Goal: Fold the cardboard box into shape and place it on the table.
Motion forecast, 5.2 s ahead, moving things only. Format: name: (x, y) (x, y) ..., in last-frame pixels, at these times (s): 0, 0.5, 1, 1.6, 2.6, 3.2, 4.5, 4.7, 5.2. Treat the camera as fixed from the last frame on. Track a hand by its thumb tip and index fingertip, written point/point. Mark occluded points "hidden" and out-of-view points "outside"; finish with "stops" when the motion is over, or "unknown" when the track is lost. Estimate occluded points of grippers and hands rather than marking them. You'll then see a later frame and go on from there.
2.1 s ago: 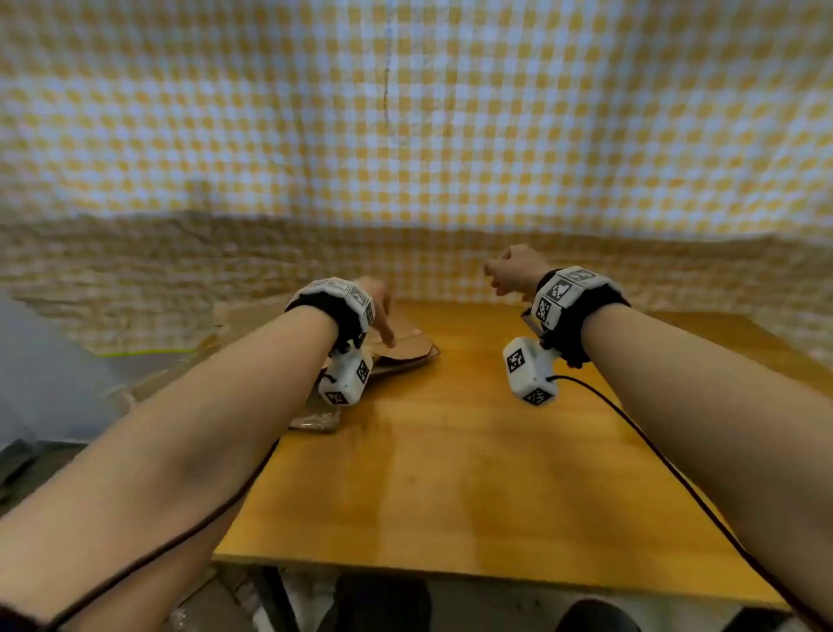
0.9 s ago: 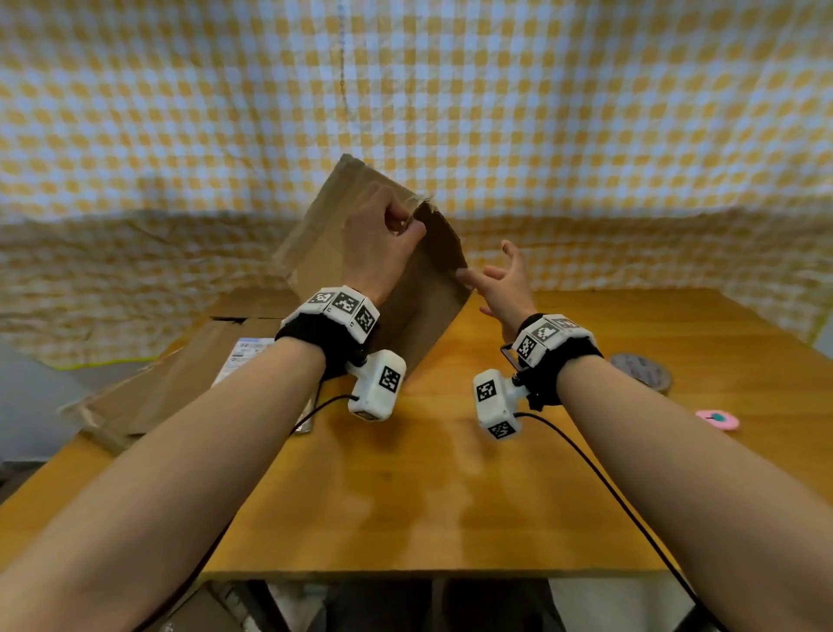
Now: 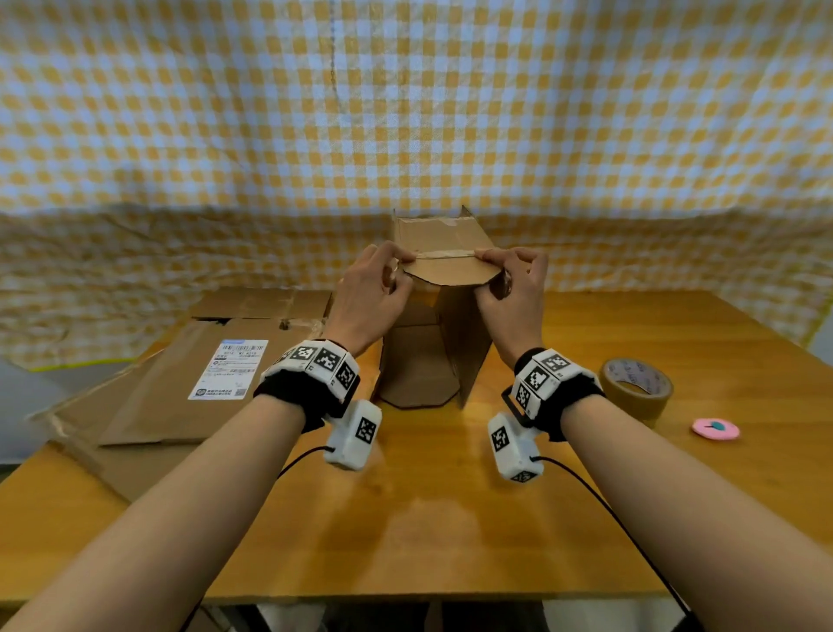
brown cardboard box: (439, 306) (407, 306) (421, 301) (407, 301) (425, 223) (419, 219) (411, 240) (415, 237) (424, 240)
left hand: (404, 276)/(411, 260) (390, 269)/(371, 264) (393, 288)/(388, 242) (363, 274)/(375, 244) (343, 277)/(348, 258) (356, 279)/(345, 231) (345, 324)/(356, 318) (351, 312)/(361, 306) (364, 308)/(352, 284)
right hand: (481, 279)/(481, 255) (449, 281)/(437, 257) (494, 274)/(457, 282) (454, 315)/(452, 343) (479, 307)/(483, 309) (454, 333)/(469, 300) (460, 321)/(493, 287) (455, 323)/(487, 293) (471, 324)/(489, 304)

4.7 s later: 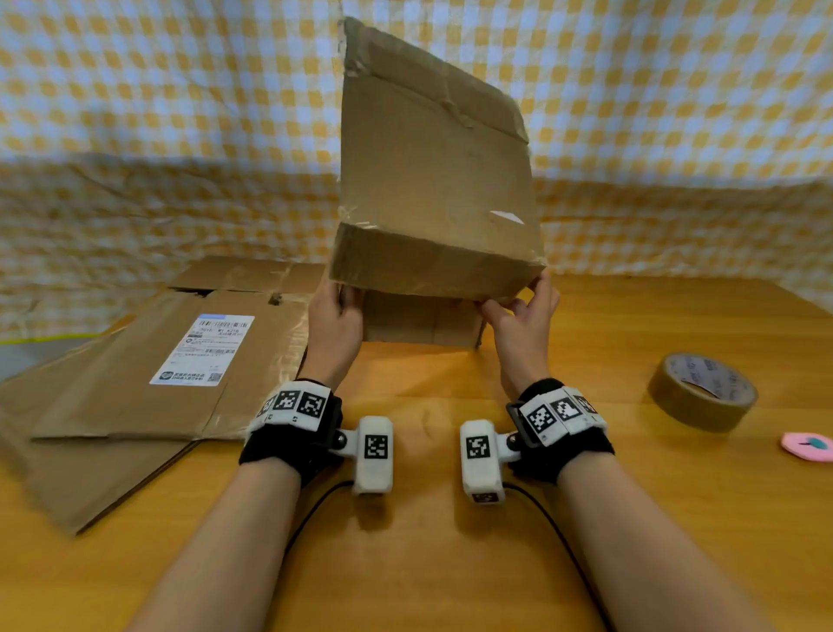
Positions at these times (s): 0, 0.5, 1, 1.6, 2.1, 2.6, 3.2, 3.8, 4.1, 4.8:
brown cardboard box: (436, 193) (449, 193) (443, 257) (451, 270) (445, 260) (427, 277) (414, 275) (424, 263) (442, 283) (427, 292)
left hand: (353, 285)/(366, 278) (369, 278)/(354, 250) (369, 321)/(364, 276) (308, 275)/(356, 275) (373, 300)/(343, 271) (351, 286)/(351, 284) (342, 279)/(343, 288) (346, 283)/(343, 305) (360, 298)/(319, 267) (363, 309)/(337, 277)
right hand: (481, 303)/(521, 268) (504, 303)/(525, 280) (502, 304)/(534, 284) (512, 328)/(545, 294) (508, 341)/(528, 324) (507, 348)/(516, 326) (497, 317)/(513, 330) (485, 317)/(477, 314) (495, 341)/(482, 321) (506, 336)/(513, 329)

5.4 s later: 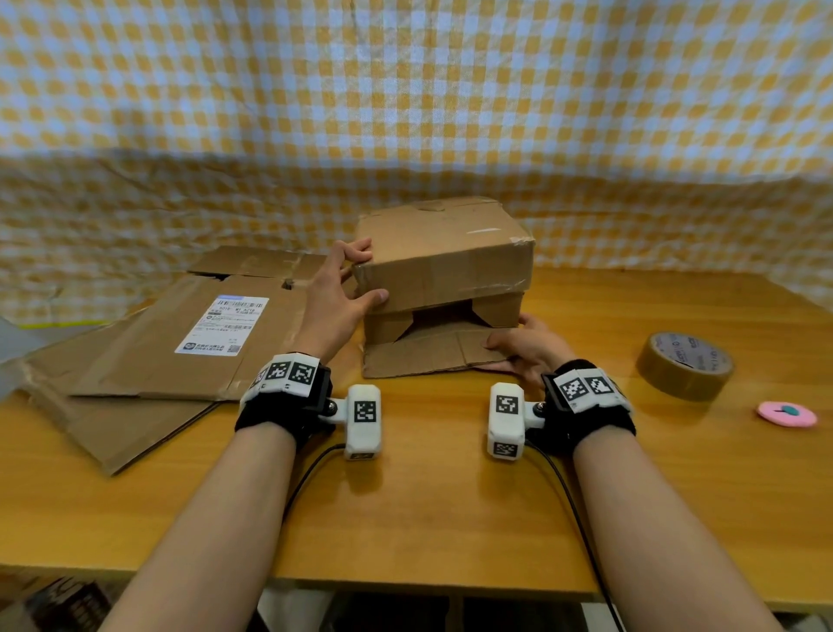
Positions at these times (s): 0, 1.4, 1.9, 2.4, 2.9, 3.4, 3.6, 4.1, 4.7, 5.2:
brown cardboard box: (442, 284) (444, 265) (431, 267) (449, 272) (444, 272) (448, 270) (446, 271) (445, 275) (463, 285) (463, 291)
left hand: (386, 290)/(366, 261) (377, 258)/(402, 273) (385, 238)/(358, 197) (409, 246)/(395, 206) (396, 240)/(373, 184) (403, 240)/(396, 172) (404, 250)/(412, 192) (387, 211)/(369, 214) (404, 234)/(403, 156) (481, 240)/(443, 219)
right hand: (483, 348)/(495, 318) (499, 278)/(485, 304) (501, 244)/(506, 216) (492, 250)/(506, 223) (496, 247)/(502, 221) (487, 242)/(508, 178) (495, 253)/(491, 181) (497, 252)/(492, 181) (519, 256)/(510, 191) (548, 232)/(570, 222)

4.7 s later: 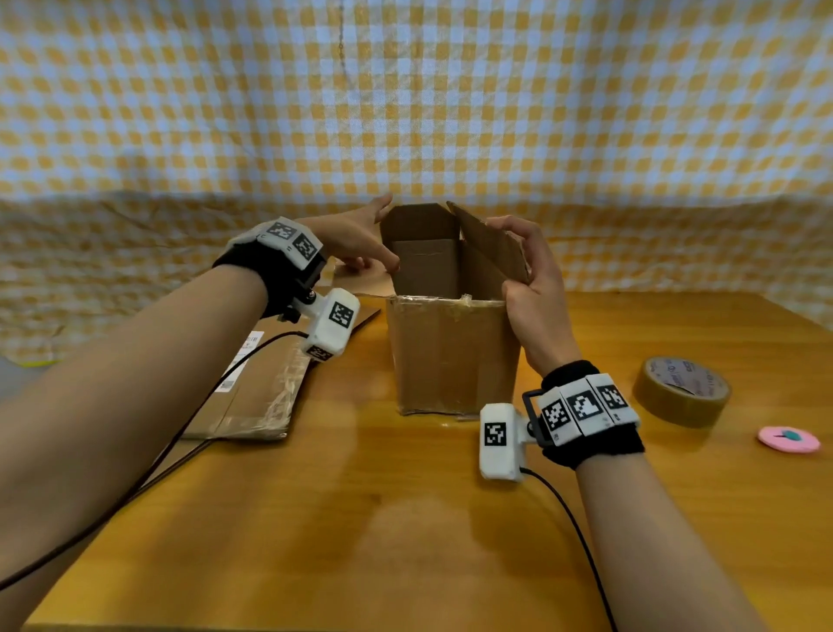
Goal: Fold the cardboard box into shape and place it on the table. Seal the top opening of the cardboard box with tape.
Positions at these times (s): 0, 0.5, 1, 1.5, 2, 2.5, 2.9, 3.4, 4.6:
brown cardboard box: (453, 317) (451, 323) (450, 329) (452, 327) (455, 328) (459, 325) (459, 323) (449, 311) (437, 292)
roll of brown packing tape: (682, 391) (682, 391) (682, 391) (682, 391) (682, 391) (682, 391) (678, 389) (552, 339) (551, 350)
left hand: (394, 268)/(392, 193) (465, 275)/(433, 251) (456, 292)/(435, 256) (408, 217)/(407, 221) (480, 268)/(469, 258) (485, 273)/(471, 260) (482, 263)/(474, 263) (472, 297)/(460, 259) (525, 391)/(528, 277)
right hand: (506, 288)/(493, 226) (532, 264)/(554, 254) (479, 273)/(452, 255) (478, 276)/(452, 244) (487, 280)/(471, 232) (598, 343)/(601, 333) (622, 366)/(614, 351) (562, 317)/(575, 291) (578, 312)/(588, 295)

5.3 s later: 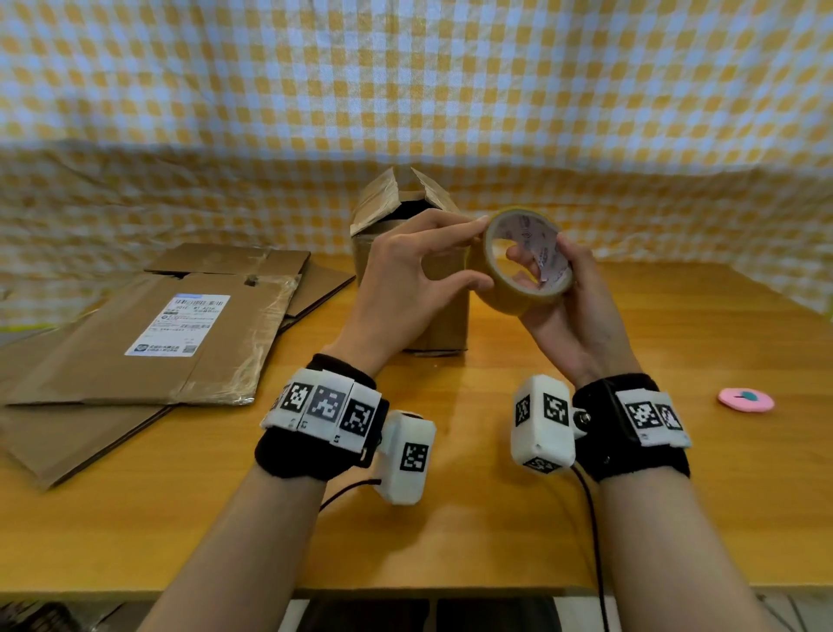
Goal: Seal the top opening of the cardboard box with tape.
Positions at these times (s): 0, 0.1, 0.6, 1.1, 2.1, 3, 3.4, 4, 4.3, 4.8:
roll of brown packing tape: (521, 261) (517, 266) hidden (395, 551) hidden outside (435, 27) (485, 31) outside outside
left hand: (490, 277)/(480, 220) (482, 275)/(474, 219) (420, 362)/(424, 311) (453, 409)/(426, 395) (445, 302)/(426, 261) (449, 263)/(458, 229) (443, 249)/(447, 242) (420, 202)/(428, 217) (409, 206)/(418, 214) (402, 183)/(413, 188)
right hand: (556, 238)/(522, 227) (573, 236)/(534, 227) (540, 361)/(539, 294) (485, 399)/(496, 341) (445, 329)/(448, 239) (452, 288)/(462, 200) (448, 290)/(449, 209) (447, 238)/(453, 225) (457, 225)/(455, 239) (457, 202)/(465, 225)

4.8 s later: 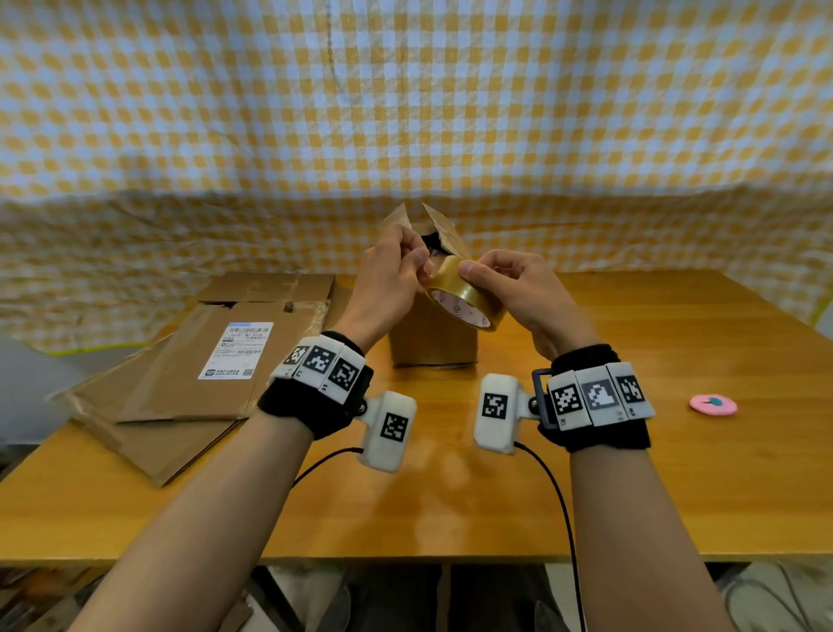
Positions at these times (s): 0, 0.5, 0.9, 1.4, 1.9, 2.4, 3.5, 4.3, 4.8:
roll of brown packing tape: (465, 293) (467, 295) (470, 295) (465, 293) (460, 295) (460, 292) (466, 302) (464, 312) (462, 312)
left hand: (416, 246)/(425, 251) (434, 274)/(427, 257) (439, 298)/(430, 259) (438, 293)/(432, 274) (432, 280)/(430, 274) (438, 277)/(433, 268) (431, 293)/(428, 287) (425, 292)/(426, 306) (439, 291)/(435, 286)
right hand: (460, 264)/(467, 281) (470, 266)/(471, 285) (486, 266)/(479, 286) (483, 271)/(480, 288) (488, 270)/(480, 285) (491, 270)/(479, 281) (486, 284)/(484, 299) (478, 288)/(476, 306) (472, 293)/(470, 308)

